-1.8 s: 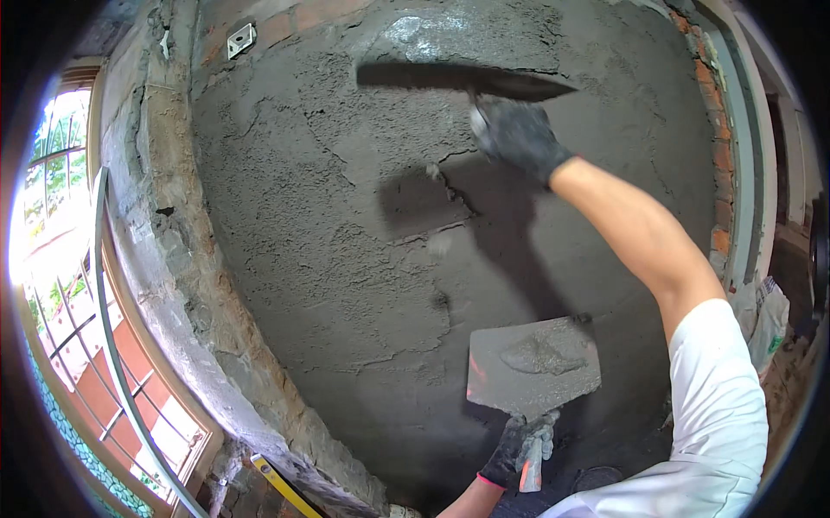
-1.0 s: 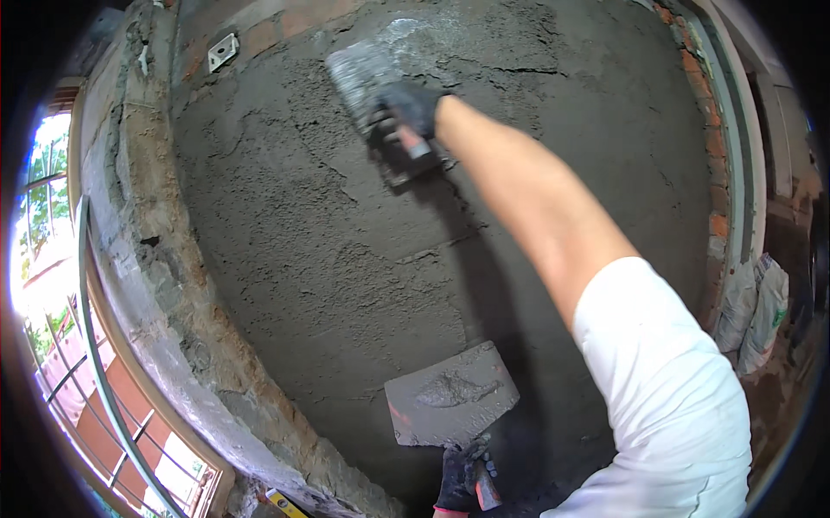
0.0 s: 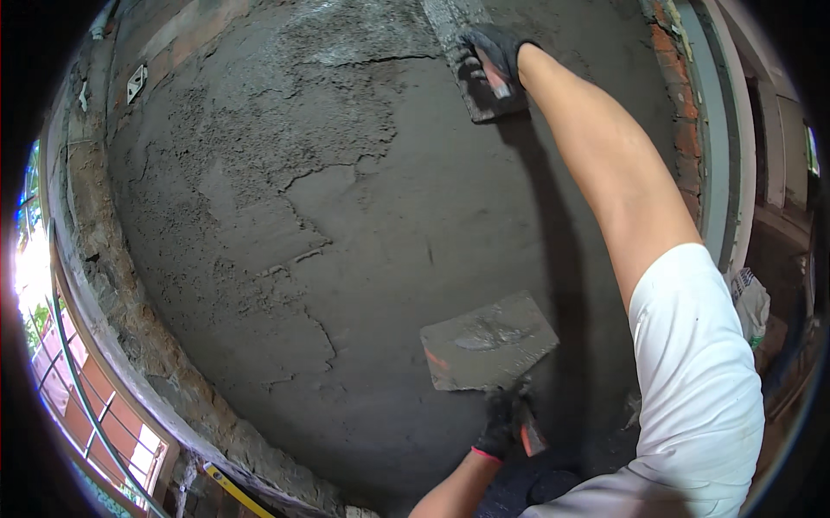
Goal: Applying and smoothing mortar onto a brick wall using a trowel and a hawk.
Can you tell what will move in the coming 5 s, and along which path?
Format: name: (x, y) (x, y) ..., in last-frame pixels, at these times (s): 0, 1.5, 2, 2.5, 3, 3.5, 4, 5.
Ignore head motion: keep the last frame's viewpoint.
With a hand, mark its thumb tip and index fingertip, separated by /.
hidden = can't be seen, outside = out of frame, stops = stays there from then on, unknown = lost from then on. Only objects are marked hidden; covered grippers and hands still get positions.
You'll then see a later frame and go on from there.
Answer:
steel plastering trowel: (472, 54) (454, 116) (465, 70) (526, 291) (626, 478) (594, 497) (549, 501) (551, 508)
mortar hawk with orange handle: (489, 344) (463, 264) (486, 292) (515, 410) (421, 480) outside outside outside
left hand: (514, 394)/(521, 386) (505, 329)/(500, 336) (525, 333)/(516, 336) (532, 442)/(539, 439) outside outside outside outside
right hand: (461, 55)/(465, 58) (479, 154)/(474, 142) (458, 66)/(468, 74) (545, 298)/(542, 302) (629, 477)/(625, 484) (596, 505)/(592, 500) (547, 508)/(553, 506) outside

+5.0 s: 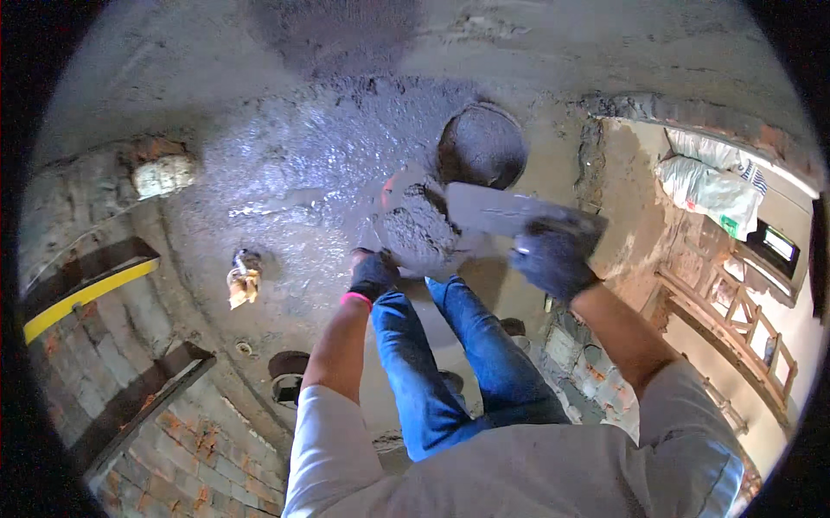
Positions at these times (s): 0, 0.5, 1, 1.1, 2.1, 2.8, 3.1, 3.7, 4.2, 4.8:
steel plastering trowel: (525, 218) (747, 298) hidden hidden hidden hidden hidden hidden hidden hidden
mortar hawk with orange handle: (412, 225) (606, 251) hidden hidden hidden hidden hidden hidden hidden hidden
left hand: (385, 268)/(381, 261) (565, 367)/(552, 367) unknown
right hand: (511, 259)/(518, 254) (692, 371)/(718, 345) unknown

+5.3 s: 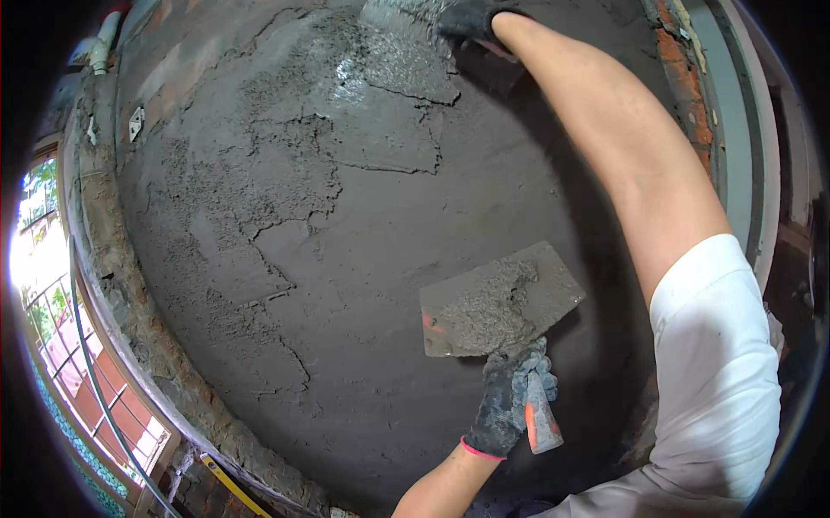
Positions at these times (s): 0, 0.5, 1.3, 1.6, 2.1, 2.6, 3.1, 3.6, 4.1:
steel plastering trowel: (454, 28) (448, 73) (594, 114) (601, 351) outside (643, 456) (467, 434) (522, 337) (523, 144)
mortar hawk with orange handle: (499, 304) (487, 304) (502, 317) (477, 416) (452, 456) (466, 460) (437, 403) (470, 392) (563, 327)
left hand: (538, 354)/(542, 348) (523, 359)/(529, 347) (517, 370)/(524, 359) (469, 456)/(485, 459) (481, 498)/(483, 498) (460, 498)/(478, 498) (472, 471)/(471, 460) (491, 431)/(510, 432) (596, 384)/(600, 376)
right hand: (435, 32)/(451, 36) (466, 95)/(473, 92) (592, 113)/(596, 121) (599, 374)/(600, 373) unknown

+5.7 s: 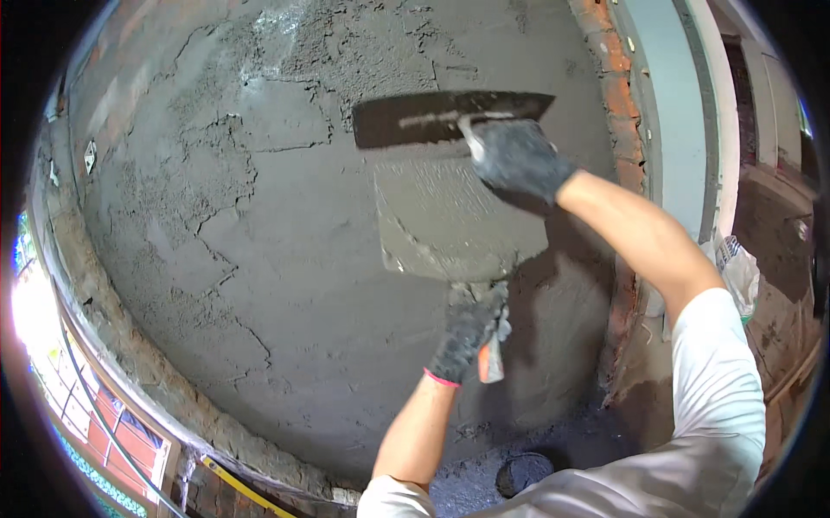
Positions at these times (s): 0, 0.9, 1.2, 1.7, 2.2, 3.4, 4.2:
steel plastering trowel: (453, 117) (504, 173) (478, 302) (414, 133) (390, 29) (345, 140) (488, 67)
mortar hawk with orange handle: (458, 220) (459, 343) (412, 312) (473, 276) (446, 291) (436, 298) (401, 353)
left hand: (503, 295)/(505, 288) (477, 382)/(486, 377) (460, 351)/(464, 352) (503, 349)/(503, 347) (489, 338)/(493, 336) (465, 344)/(468, 347) (425, 403)/(431, 398)
right hand: (481, 158)/(475, 139) (522, 202)/(512, 191) (515, 319)/(494, 299) (446, 161)/(439, 143) (410, 48)/(413, 46) (344, 156)/(338, 144) (479, 56)/(493, 71)

